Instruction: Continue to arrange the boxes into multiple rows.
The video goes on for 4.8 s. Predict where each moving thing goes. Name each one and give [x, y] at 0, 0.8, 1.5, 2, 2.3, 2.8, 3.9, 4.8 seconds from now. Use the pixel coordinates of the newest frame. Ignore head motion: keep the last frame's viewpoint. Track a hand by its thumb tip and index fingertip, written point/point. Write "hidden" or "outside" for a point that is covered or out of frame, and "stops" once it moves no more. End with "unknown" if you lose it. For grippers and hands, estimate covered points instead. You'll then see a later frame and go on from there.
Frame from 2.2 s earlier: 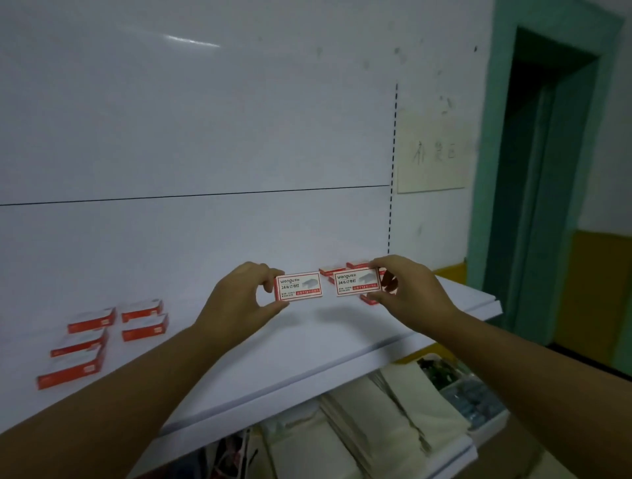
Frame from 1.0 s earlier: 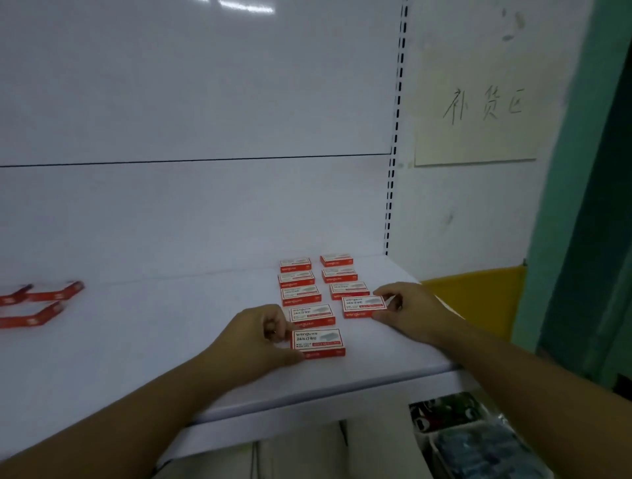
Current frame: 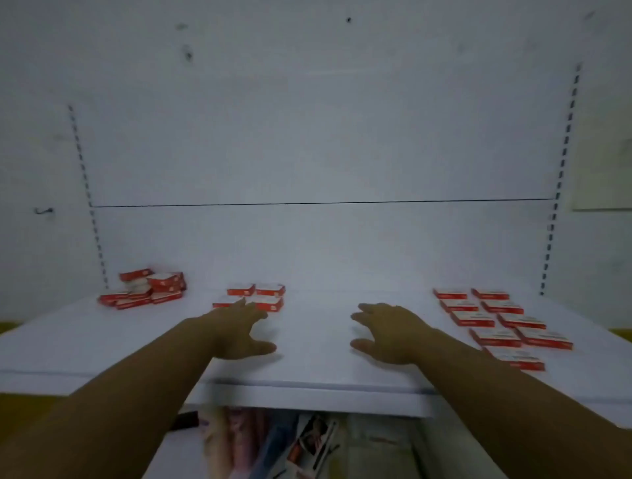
flat red and white staple box: hidden [92, 290] [108, 291] [101, 288] [96, 287] [103, 273] [360, 278] [469, 294]
flat red and white staple box: hidden [119, 289] [128, 288] [126, 289] [117, 292] [150, 273] [404, 286] [550, 328]
left hand: [278, 342]/[270, 307] [87, 334]/[92, 312] [105, 299]/[114, 289] [98, 282]/[110, 277] [102, 294]/[109, 278] [105, 281]/[113, 262] [355, 287]/[359, 263] [452, 305]/[445, 280]
right hand: [349, 338]/[349, 307] [140, 312]/[145, 293] [118, 295]/[142, 286] [132, 297]/[139, 293] [120, 299]/[130, 292] [158, 283]/[165, 263] [409, 296]/[413, 275] [564, 340]/[554, 316]

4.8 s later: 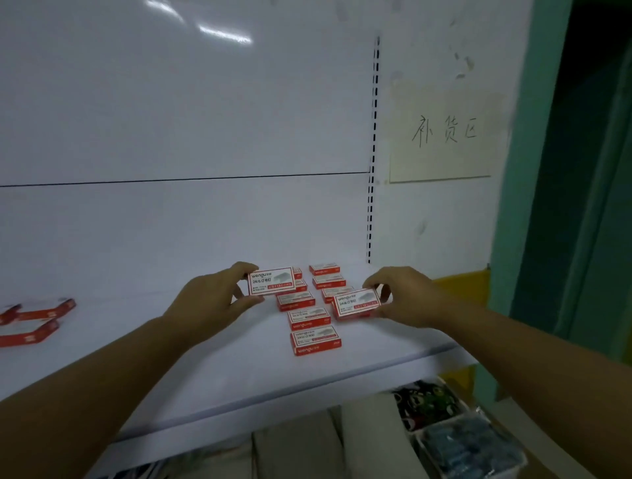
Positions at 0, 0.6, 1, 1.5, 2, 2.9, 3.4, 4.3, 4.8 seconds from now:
flat red and white staple box: [271, 281] [227, 284] [225, 285] [244, 280] stops
flat red and white staple box: [357, 301] [368, 330] [368, 330] [368, 330] hidden hidden hidden hidden hidden
left hand: [261, 295]/[257, 267] [218, 294]/[215, 271] [218, 288]/[217, 273] [238, 279]/[233, 269] [171, 282]/[160, 265] outside outside outside outside
right hand: [364, 311]/[359, 289] [326, 292]/[330, 280] [272, 267]/[276, 254] [277, 267]/[280, 257] [218, 295]/[221, 264] outside outside outside outside

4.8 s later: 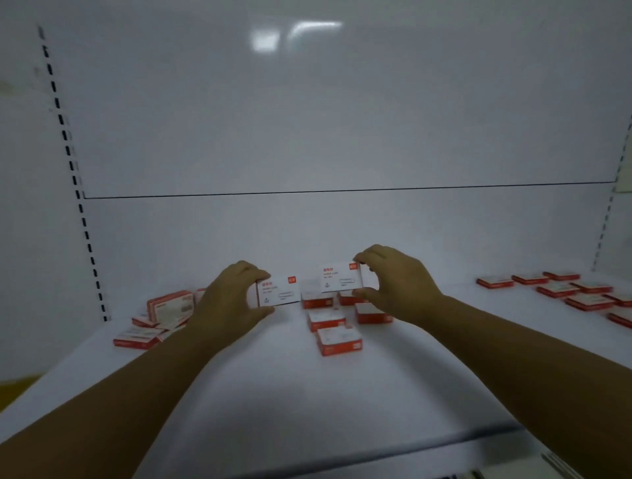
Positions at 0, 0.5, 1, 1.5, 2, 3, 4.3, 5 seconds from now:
thick white-topped red box: [278, 290] [351, 345] [358, 369] stops
thick white-topped red box: [341, 277] [406, 307] [388, 335] stops
flat red and white staple box: hidden hidden hidden hidden hidden [204, 311] [465, 280] [464, 284]
flat red and white staple box: [225, 320] [225, 320] [225, 320] [225, 320] [223, 321] [269, 299] [559, 265] [532, 288]
left hand: [275, 308]/[267, 278] [343, 358]/[337, 325] [350, 377]/[339, 344] [227, 348]/[226, 330] [189, 339]/[180, 325] [204, 324]/[194, 298] [467, 286]/[457, 274] [469, 286]/[452, 279]
right hand: [348, 289]/[352, 256] [414, 317]/[414, 288] [394, 338]/[390, 323] [302, 308]/[304, 297] [230, 315]/[228, 307] [279, 311]/[283, 285] [565, 277]/[565, 258] [521, 296]/[515, 288]

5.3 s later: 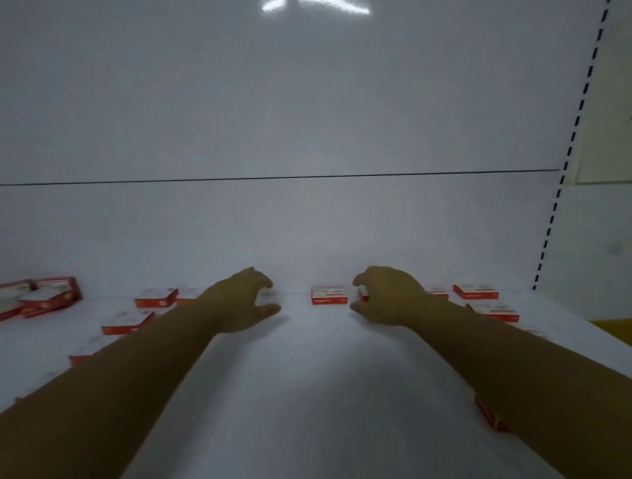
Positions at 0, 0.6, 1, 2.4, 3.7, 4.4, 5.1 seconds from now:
flat red and white staple box: outside outside outside outside [193, 315] [330, 315] [329, 314]
flat red and white staple box: hidden hidden hidden outside [287, 366] [405, 317] [392, 332]
left hand: [280, 302]/[272, 279] outside outside outside [184, 327]/[198, 294] [322, 320]/[323, 304] [310, 314]/[299, 292]
right hand: [348, 301]/[354, 283] outside/[37, 342] outside outside/[9, 298] [321, 384]/[329, 337] [424, 333]/[419, 301] [397, 339]/[392, 310]

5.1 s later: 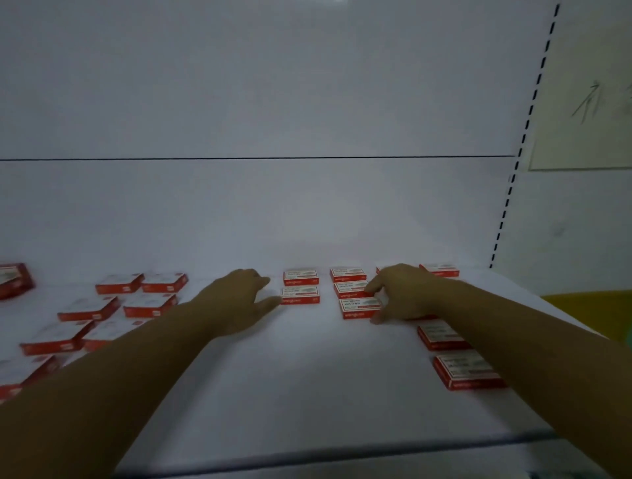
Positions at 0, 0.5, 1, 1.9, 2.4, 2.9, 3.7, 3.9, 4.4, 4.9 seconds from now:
flat red and white staple box: hidden outside outside outside outside outside outside outside [189, 263] [299, 314]
flat red and white staple box: hidden [2, 271] [2, 271] outside outside outside outside [7, 267] [253, 269] [368, 309]
left hand: [282, 294]/[271, 273] [69, 325]/[84, 297] outside outside outside outside outside outside [162, 277]/[179, 236] [290, 316]/[295, 293]
right hand: [366, 315]/[362, 289] [132, 354]/[151, 294] outside [2, 268]/[17, 265] outside outside outside [44, 285]/[71, 239] [270, 281]/[284, 247] [380, 313]/[382, 293]

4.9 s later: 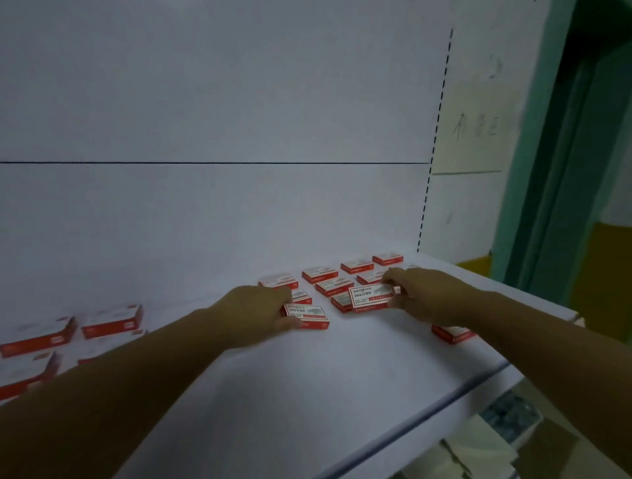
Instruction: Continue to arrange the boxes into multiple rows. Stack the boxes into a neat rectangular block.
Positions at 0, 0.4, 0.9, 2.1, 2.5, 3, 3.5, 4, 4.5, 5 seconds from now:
flat red and white staple box: [306, 316] [310, 318] [314, 317] hidden hidden hidden hidden [278, 349] [278, 349] hidden
flat red and white staple box: [372, 296] [369, 316] [372, 315] hidden hidden hidden [397, 306] stops
flat red and white staple box: outside outside outside outside outside outside outside outside [103, 328] [311, 320]
thick white-topped red box: outside outside outside outside outside outside outside [96, 424] [58, 472] hidden
left hand: [308, 318]/[295, 297] [302, 321]/[290, 308] [308, 319]/[292, 298] outside outside outside outside outside [74, 358]/[71, 299] [310, 331]/[300, 300]
right hand: [383, 298]/[376, 281] [381, 316]/[365, 301] [385, 318]/[380, 314] outside outside outside outside [126, 422]/[139, 363] [198, 349]/[206, 318] [362, 274]/[356, 248]

